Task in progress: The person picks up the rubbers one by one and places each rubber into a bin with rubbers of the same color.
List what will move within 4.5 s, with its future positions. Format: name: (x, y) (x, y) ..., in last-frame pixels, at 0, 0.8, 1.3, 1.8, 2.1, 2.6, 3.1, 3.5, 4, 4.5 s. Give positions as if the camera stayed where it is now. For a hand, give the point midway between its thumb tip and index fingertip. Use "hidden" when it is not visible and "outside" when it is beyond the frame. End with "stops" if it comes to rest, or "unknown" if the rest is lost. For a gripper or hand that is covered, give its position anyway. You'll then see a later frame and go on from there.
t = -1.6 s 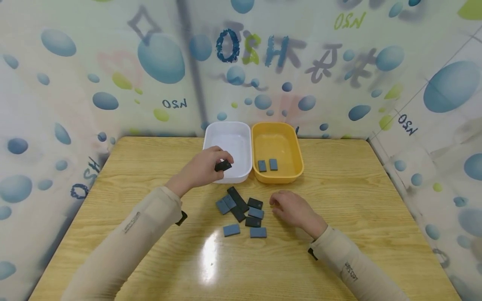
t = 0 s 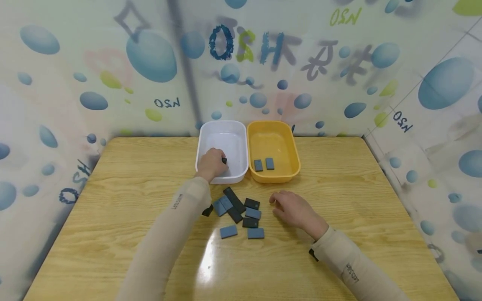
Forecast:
left hand: (220, 163) (224, 166) (223, 162) (218, 155) (216, 155) (211, 159) (204, 176) (200, 193) (202, 207) (204, 212)
right hand: (268, 208) (268, 208) (268, 208) (268, 208) (267, 209) (267, 209) (265, 210) (261, 211) (250, 226) (248, 235)

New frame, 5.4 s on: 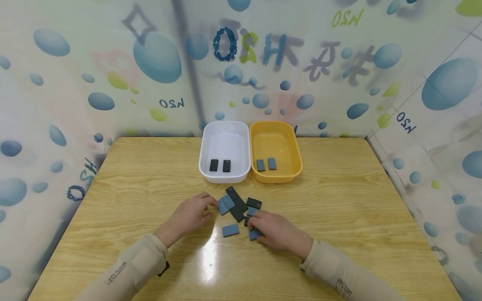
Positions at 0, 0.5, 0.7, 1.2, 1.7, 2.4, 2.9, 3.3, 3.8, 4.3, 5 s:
blue rubber: (255, 235) (255, 238) (256, 237) (260, 234) (262, 225) (268, 215) (274, 207) (277, 200) (282, 180) (280, 157) (280, 153)
right hand: (250, 237) (250, 240) (251, 240) (254, 235) (257, 227) (262, 217) (267, 210) (269, 201) (274, 182) (274, 159) (275, 153)

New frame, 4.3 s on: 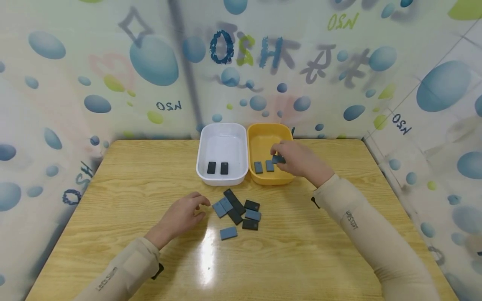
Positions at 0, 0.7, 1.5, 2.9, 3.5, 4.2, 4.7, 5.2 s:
left hand: (203, 211) (201, 210) (200, 211) (198, 211) (201, 211) (204, 209) (208, 207) (220, 204)
right hand: (271, 161) (272, 155) (276, 162) (277, 161) (283, 157) (271, 173) (264, 199) (265, 210)

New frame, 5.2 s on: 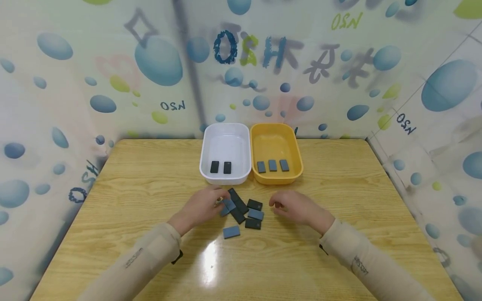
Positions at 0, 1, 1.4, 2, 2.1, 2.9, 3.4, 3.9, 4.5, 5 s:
left hand: (223, 203) (235, 196) (233, 197) (232, 198) (233, 199) (233, 199) (232, 198) (234, 197) stops
right hand: (268, 209) (268, 216) stops

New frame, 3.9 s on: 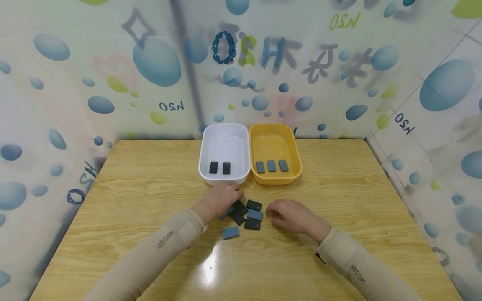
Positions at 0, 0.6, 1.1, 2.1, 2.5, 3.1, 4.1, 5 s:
black rubber: hidden hidden (239, 189) (236, 172) (235, 165) (237, 159) (240, 161) (241, 167)
left hand: (233, 197) (235, 198) (236, 197) (234, 174) (235, 166) (237, 161) (238, 161) (239, 166)

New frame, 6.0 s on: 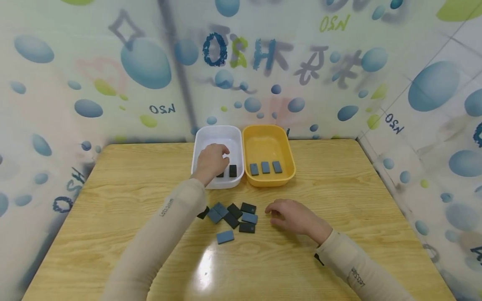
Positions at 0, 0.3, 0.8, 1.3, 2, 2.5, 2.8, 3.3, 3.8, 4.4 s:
left hand: (224, 155) (219, 161) (216, 180) (208, 195) (203, 204) stops

